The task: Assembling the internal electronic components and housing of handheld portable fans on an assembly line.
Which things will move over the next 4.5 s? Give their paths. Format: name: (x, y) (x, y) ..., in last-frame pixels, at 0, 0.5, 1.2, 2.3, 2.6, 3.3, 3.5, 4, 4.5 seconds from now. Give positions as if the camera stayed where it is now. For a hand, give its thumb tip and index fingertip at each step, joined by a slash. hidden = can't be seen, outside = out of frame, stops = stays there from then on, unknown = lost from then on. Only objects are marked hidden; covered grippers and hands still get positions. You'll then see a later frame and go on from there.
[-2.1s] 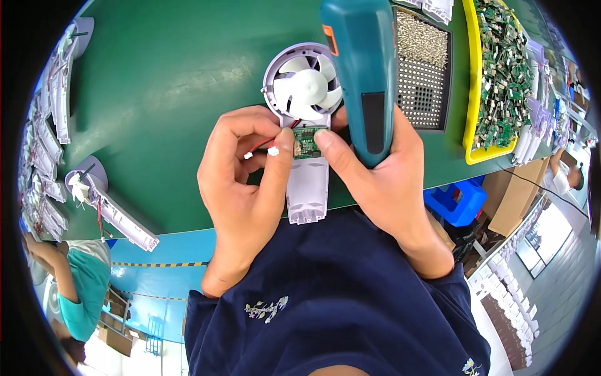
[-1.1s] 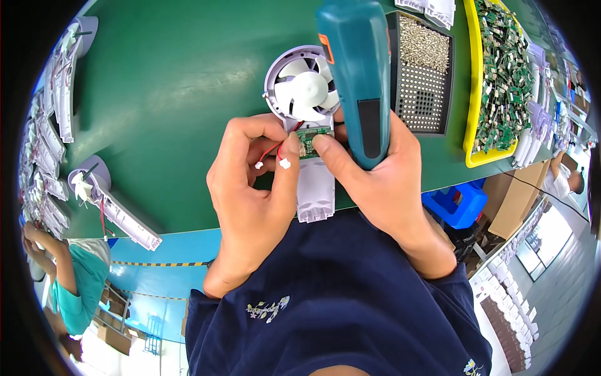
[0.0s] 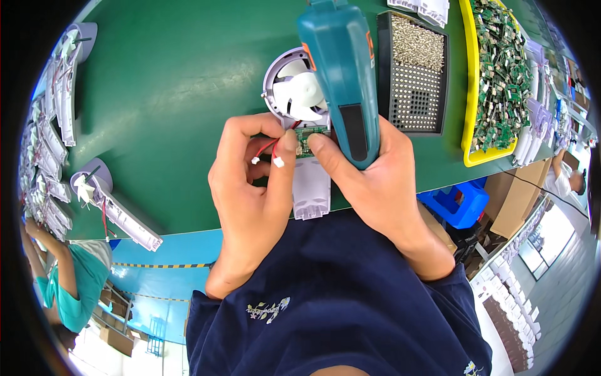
teal electric screwdriver: (342, 77) (371, 72) (370, 70) (533, 202) (527, 208) (484, 267) (489, 263) (473, 275) (500, 248)
lilac handheld fan housing with white blades: (305, 127) (308, 128) (308, 126) (330, 107) (330, 107) (321, 116) (334, 114) (340, 113) (340, 111)
small green circuit board: (307, 141) (310, 140) (309, 138) (337, 121) (335, 121) (324, 127) (336, 125) (343, 124) (343, 120)
left hand: (290, 137)/(278, 128) (301, 156)/(300, 127) (304, 154)/(302, 127) (329, 140)/(328, 111) (327, 138)/(327, 111) (318, 141)/(319, 116) (327, 139)/(330, 112) (327, 140)/(333, 114) (327, 135)/(333, 107)
right hand: (316, 142)/(328, 128) (330, 143)/(332, 130) (339, 140)/(346, 126) (532, 263)/(543, 176) (524, 270)/(530, 185) (475, 329)/(494, 264) (476, 332)/(498, 259) (456, 339)/(462, 258) (490, 307)/(502, 226)

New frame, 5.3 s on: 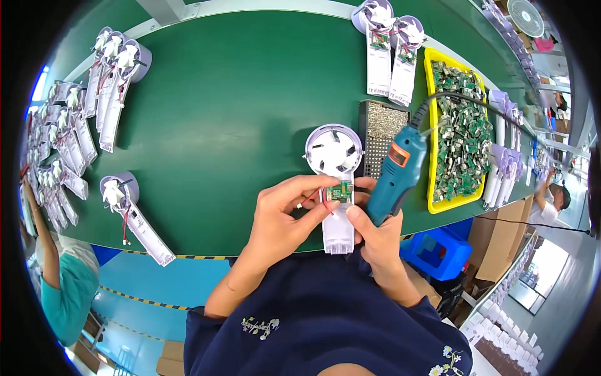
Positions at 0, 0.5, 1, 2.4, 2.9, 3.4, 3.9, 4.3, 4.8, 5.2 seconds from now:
teal electric screwdriver: (396, 177) (386, 175) (380, 175) (382, 44) (373, 35) (445, 87) (468, 155) (484, 179) (389, 154) (367, 175)
lilac handheld fan housing with white blades: (336, 184) (332, 181) (325, 183) (337, 45) (332, 37) (317, 38) (349, 46) stops
small green circuit board: (340, 192) (334, 188) (327, 190) (342, 44) (336, 35) (320, 36) (350, 45) stops
small green circuit board: hidden hidden hidden hidden hidden hidden hidden (437, 185) (334, 202) (326, 219)
left hand: (332, 205)/(335, 180) (318, 194)/(324, 173) (312, 196)/(312, 185) (312, 37)/(312, 34) (311, 28)/(310, 28) (302, 29)/(299, 28) (325, 54)/(325, 28) (386, 185)/(405, 168) (323, 204)/(326, 190) (321, 230)/(316, 215)
right hand: (348, 208)/(356, 182) (342, 207)/(347, 197) (341, 204)/(343, 201) (346, 50)/(349, 59) (340, 40)/(346, 49) (426, 112)/(429, 102) (456, 173)/(467, 163) (444, 196)/(456, 179) (347, 210)/(358, 171) (329, 234)/(331, 190)

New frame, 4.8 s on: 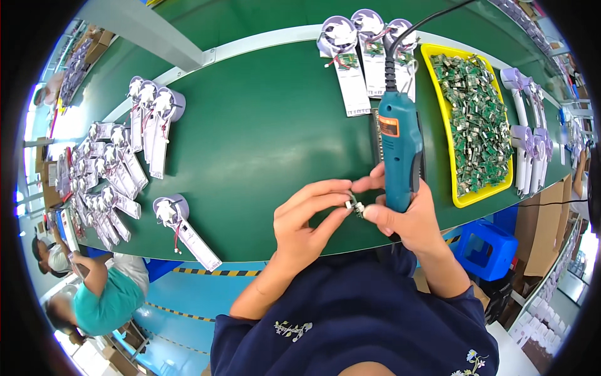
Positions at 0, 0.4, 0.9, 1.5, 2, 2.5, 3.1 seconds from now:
teal electric screwdriver: (400, 155) (384, 178) (375, 179) (377, 164) (393, 179) (396, 185) (353, 192)
small green circuit board: (356, 205) (350, 221) (345, 222) (348, 203) (359, 221) (361, 222) (342, 208)
lilac handheld fan housing with white blades: (183, 229) (183, 229) (183, 229) (188, 227) (246, 200) (327, 202) (330, 207)
left hand: (347, 208)/(347, 195) (346, 231)/(340, 218) (343, 233)/(338, 220) (188, 235)/(173, 226) (232, 207)/(231, 200) (313, 211)/(315, 199) (318, 202)/(319, 194)
right hand: (366, 211)/(375, 175) (354, 235)/(354, 195) (352, 237)/(349, 202) (350, 221)/(339, 196) (361, 239)/(357, 206) (363, 239)/(361, 206) (351, 221)/(352, 192)

